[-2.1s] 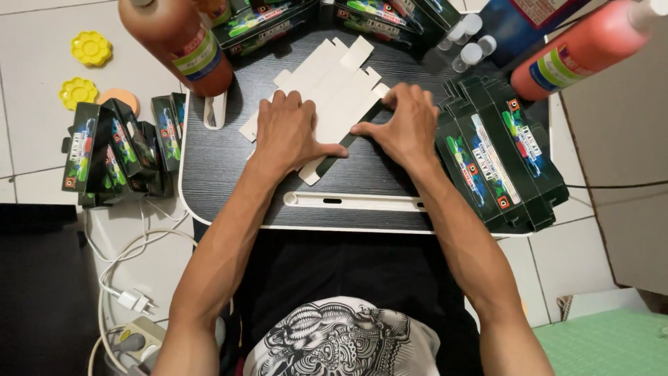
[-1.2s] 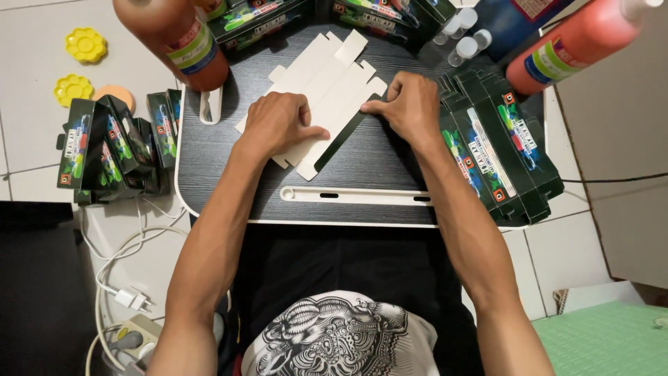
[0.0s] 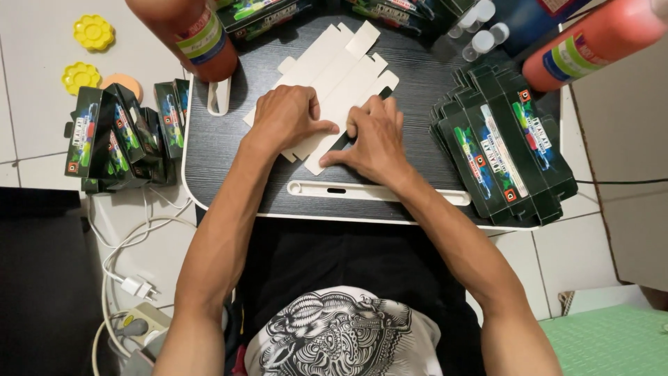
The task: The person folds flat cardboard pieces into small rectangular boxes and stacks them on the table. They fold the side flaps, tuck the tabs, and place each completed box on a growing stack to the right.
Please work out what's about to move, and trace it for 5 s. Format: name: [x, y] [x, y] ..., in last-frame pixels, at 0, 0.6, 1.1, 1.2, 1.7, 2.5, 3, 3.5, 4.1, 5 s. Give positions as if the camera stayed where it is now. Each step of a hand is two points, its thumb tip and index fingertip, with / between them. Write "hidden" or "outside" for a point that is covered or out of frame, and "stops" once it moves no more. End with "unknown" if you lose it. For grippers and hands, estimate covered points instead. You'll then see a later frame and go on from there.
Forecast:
dark green printed cardboard box blank with white inside: [325, 95] [325, 94] [324, 96] [324, 96] [325, 96] [323, 93] [339, 110] [335, 111] stops
left hand: [331, 130]/[313, 122] [337, 133]/[312, 120] [338, 132]/[311, 119] [338, 133]/[310, 120] [332, 131]/[312, 122] [365, 140]/[350, 131] [354, 116]/[345, 80] [346, 127]/[345, 102] [344, 132]/[347, 96] [341, 142]/[348, 98]
right hand: [320, 166]/[354, 138] [363, 108]/[408, 97] [384, 84]/[418, 87] [378, 90]/[415, 90] [336, 149]/[363, 134] [390, 86]/[406, 99] [365, 98]/[393, 93] [362, 98]/[398, 91] [360, 89]/[396, 93] [332, 172]/[371, 157]

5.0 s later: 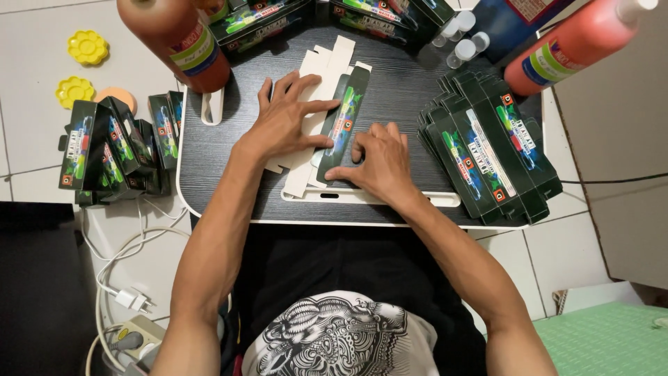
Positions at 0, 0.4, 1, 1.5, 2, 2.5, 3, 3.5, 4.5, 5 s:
left hand: [333, 147]/[338, 105] [328, 162]/[338, 105] [328, 162]/[338, 105] [328, 161]/[337, 104] [329, 161]/[338, 104] [336, 155]/[335, 105] [348, 126]/[331, 125] [323, 109]/[309, 87] [329, 133]/[322, 95] [330, 133]/[322, 94]
right hand: [325, 177]/[362, 162] [340, 136]/[373, 121] [357, 79]/[390, 83] [348, 107]/[382, 105] [332, 149]/[367, 145] [331, 177]/[359, 162] [346, 141]/[364, 128] [334, 124]/[346, 98] [339, 73]/[369, 83] [336, 102]/[369, 103]

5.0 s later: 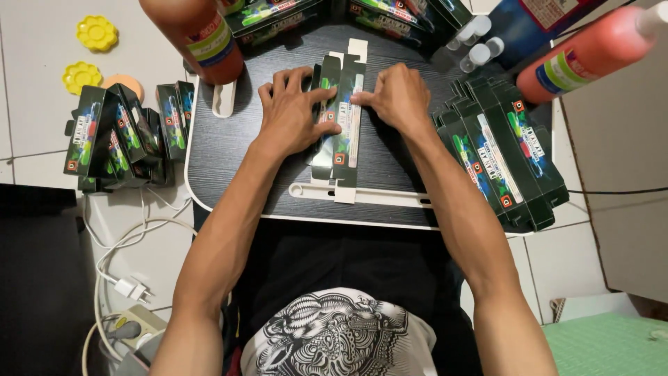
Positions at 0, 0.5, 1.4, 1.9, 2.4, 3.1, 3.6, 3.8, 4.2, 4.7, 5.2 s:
left hand: [340, 131]/[334, 92] [341, 131]/[333, 91] [341, 132]/[334, 92] [341, 132]/[334, 92] [341, 132]/[334, 92] [341, 130]/[334, 94] [341, 132]/[335, 94] [340, 133]/[334, 91] [343, 115]/[313, 60] [329, 91]/[331, 70] [324, 93]/[321, 77]
right hand: [348, 100]/[381, 104] [347, 135]/[378, 140] [344, 159]/[373, 147] [348, 113]/[381, 106] [352, 83]/[384, 84] [348, 140]/[368, 101] [348, 110]/[374, 86] [353, 72]/[384, 77] [369, 63]/[378, 77] [366, 64]/[354, 61] [359, 80]/[360, 65]

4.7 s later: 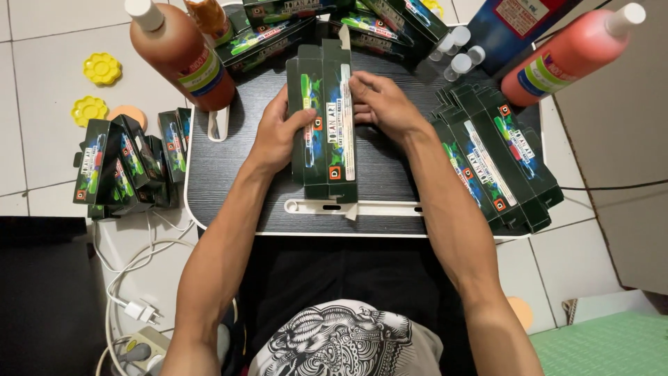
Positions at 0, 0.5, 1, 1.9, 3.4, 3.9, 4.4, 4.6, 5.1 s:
dark green printed cardboard box blank with white inside: [325, 122] [330, 125] [336, 137] stops
left hand: [315, 109]/[316, 89] [312, 112]/[308, 96] [348, 153]/[342, 107] [349, 152]/[341, 114] [353, 182]/[341, 114] stops
right hand: [348, 82]/[339, 78] [345, 97]/[346, 82] [341, 106]/[358, 84] [352, 128]/[376, 127] [356, 152]/[381, 144] [350, 99]/[378, 101] [348, 94]/[379, 100] [352, 120]/[376, 121] [356, 171]/[384, 173]

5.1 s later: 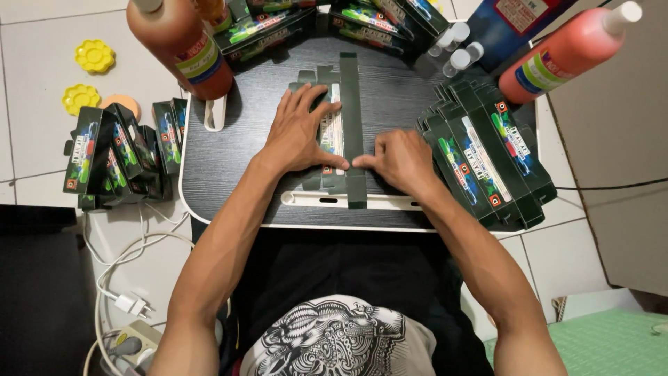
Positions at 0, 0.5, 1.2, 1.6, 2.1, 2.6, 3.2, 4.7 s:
dark green printed cardboard box blank with white inside: [333, 131] [334, 127] [334, 127] [333, 123] [332, 113] [332, 113] [354, 98] [338, 74]
left hand: [349, 171]/[339, 106] [345, 126]/[320, 68] [328, 106]/[306, 64] [319, 96]/[301, 59] [312, 88]/[297, 66] [314, 89]/[301, 68] [298, 80]/[293, 66] [300, 94]/[293, 90]
right hand: [353, 163]/[381, 166] [344, 145]/[360, 129] [338, 209]/[339, 136] [355, 180]/[346, 153] [338, 181]/[335, 136] [346, 172]/[345, 154] [399, 140]/[399, 136] [367, 111]/[380, 69]

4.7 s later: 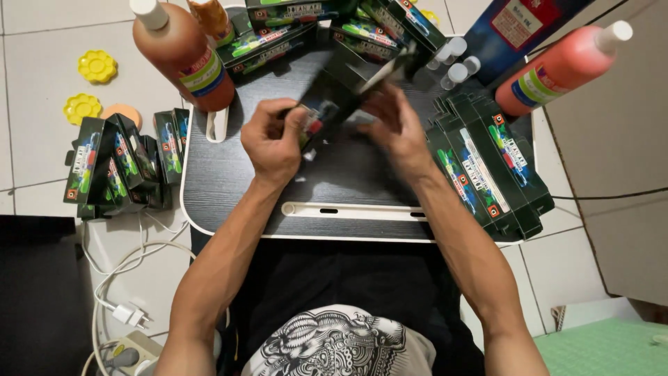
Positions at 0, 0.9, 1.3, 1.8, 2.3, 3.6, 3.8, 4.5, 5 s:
dark green printed cardboard box blank with white inside: [339, 89] [343, 131] [326, 122] [320, 120] [318, 119] [321, 121] stops
left hand: [301, 108]/[295, 104] [345, 131]/[327, 113] [369, 180]/[350, 165] [342, 176]/[330, 166] [346, 162]/[330, 162] [317, 182]/[294, 147] [316, 183]/[292, 146] [335, 151]/[333, 140] [355, 151]/[321, 126]
right hand: [367, 124]/[380, 83] [367, 142]/[379, 128] [363, 133]/[373, 141] [374, 148]/[371, 142] [350, 152]/[363, 143] [377, 139]/[398, 127] [380, 137]/[395, 124] [363, 125]/[374, 111] [348, 140]/[362, 104]

